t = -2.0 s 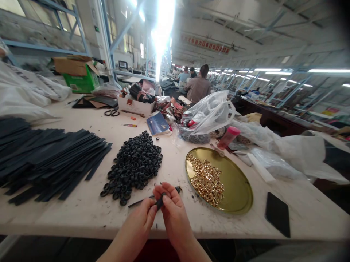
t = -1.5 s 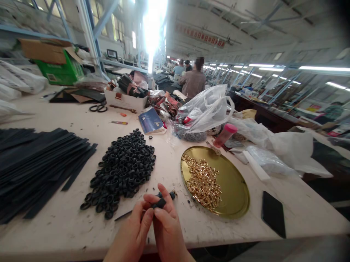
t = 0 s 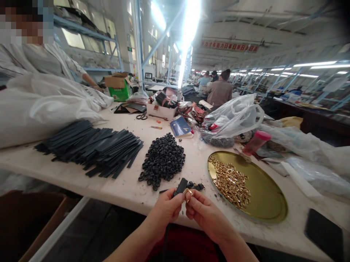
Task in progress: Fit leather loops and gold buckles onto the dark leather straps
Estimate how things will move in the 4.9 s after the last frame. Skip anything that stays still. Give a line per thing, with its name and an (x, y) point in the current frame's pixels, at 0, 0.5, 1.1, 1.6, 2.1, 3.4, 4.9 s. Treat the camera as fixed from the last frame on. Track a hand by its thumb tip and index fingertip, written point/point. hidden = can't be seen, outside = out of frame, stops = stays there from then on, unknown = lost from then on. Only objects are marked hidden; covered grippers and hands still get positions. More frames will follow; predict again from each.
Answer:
dark leather strap: (180, 188) (175, 185) (180, 190) (184, 197) (186, 200) (177, 170) (183, 200)
gold buckle: (188, 194) (182, 184) (186, 185) (189, 194) (184, 203) hidden (196, 198)
left hand: (188, 193)/(185, 199) (178, 187)/(181, 191) (180, 194)/(185, 201) (184, 203)/(185, 212) (187, 208)/(185, 216) (177, 171)/(177, 177) (183, 207)/(185, 202)
right hand: (189, 200)/(186, 200) (186, 185)/(183, 187) (187, 187)/(188, 187) (188, 195)/(189, 197) (189, 200)/(186, 208) (185, 165)/(185, 168) (186, 198)/(187, 196)

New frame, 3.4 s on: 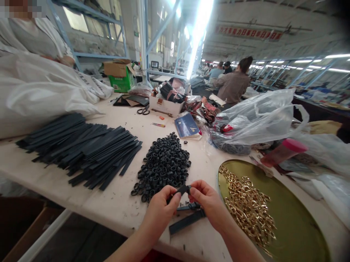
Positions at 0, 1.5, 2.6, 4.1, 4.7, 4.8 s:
dark leather strap: (179, 191) (187, 245) outside (191, 242) (187, 225) (187, 226)
gold buckle: hidden (205, 238) outside (207, 241) hidden hidden
left hand: (180, 196)/(179, 203) outside/(189, 251) outside (193, 254)/outside (134, 166)/(131, 163) (134, 169)/(131, 164)
right hand: (191, 186)/(190, 188) (191, 242)/(192, 237) outside (198, 240)/(189, 234) (200, 208)/(199, 203) (202, 209)/(201, 203)

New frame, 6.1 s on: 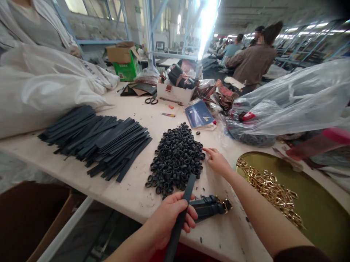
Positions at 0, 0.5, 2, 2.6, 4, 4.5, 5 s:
dark leather strap: (184, 206) (188, 209) (201, 241) (216, 224) (205, 236) (206, 239) (200, 244)
gold buckle: hidden hidden hidden hidden (219, 245) (217, 258) (205, 239)
small dark leather loop: hidden (208, 169) (209, 239) hidden hidden hidden hidden
left hand: (190, 203)/(194, 199) (193, 201)/(197, 206) (198, 256)/outside (211, 228)/(209, 227) (218, 251)/(214, 249) (210, 255)/(209, 254) (207, 251)/(211, 256)
right hand: (211, 160)/(203, 150) (211, 172)/(208, 169) (218, 246)/(211, 227) (211, 232)/(203, 222) (217, 252)/(212, 244) (219, 260)/(215, 247) (209, 244)/(205, 236)

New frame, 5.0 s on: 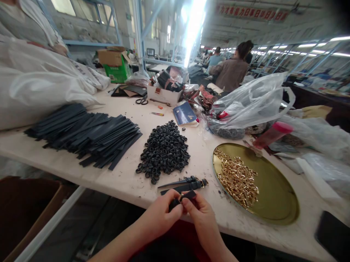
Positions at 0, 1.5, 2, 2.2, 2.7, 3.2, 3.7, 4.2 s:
dark leather strap: (178, 201) (176, 174) (184, 199) (184, 205) (182, 198) (177, 195) (181, 191) (188, 206)
gold buckle: (181, 197) hidden hidden hidden (180, 201) (184, 193) (193, 192) (200, 204)
small dark leather loop: hidden (194, 162) (189, 198) (188, 204) hidden hidden hidden hidden
left hand: (182, 203)/(185, 208) (178, 174)/(176, 182) (184, 202)/(182, 212) (185, 207)/(183, 220) (179, 204)/(182, 195) (180, 197)/(177, 196) (183, 196)/(183, 192) (190, 208)/(188, 205)
right hand: (183, 199)/(182, 197) (192, 162)/(189, 162) (192, 191)/(182, 195) (189, 199)/(181, 200) (187, 197)/(186, 198) (184, 195)/(182, 199) (185, 189)/(184, 189) (190, 200)/(189, 209)

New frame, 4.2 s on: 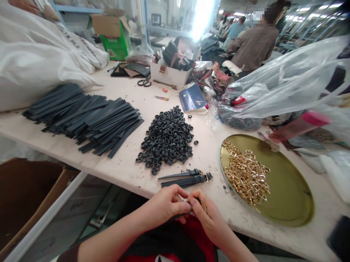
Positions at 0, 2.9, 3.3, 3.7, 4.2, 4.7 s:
dark leather strap: hidden hidden (98, 97) (172, 187) (176, 186) (166, 175)
left hand: (191, 208)/(189, 203) (104, 111)/(102, 107) (104, 101)/(104, 102) (156, 185)/(158, 184) (181, 169)/(176, 165) (173, 161)/(173, 158)

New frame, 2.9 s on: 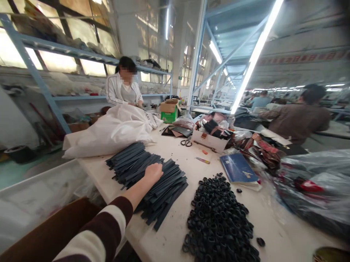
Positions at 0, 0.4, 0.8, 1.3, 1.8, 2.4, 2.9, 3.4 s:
dark leather strap: hidden (169, 164) outside outside outside outside outside outside
small dark leather loop: (260, 242) (260, 242) (260, 242) (260, 242) (260, 242) outside outside outside
left hand: (164, 170)/(163, 166) (173, 169)/(171, 168) outside outside outside outside outside/(228, 258) outside

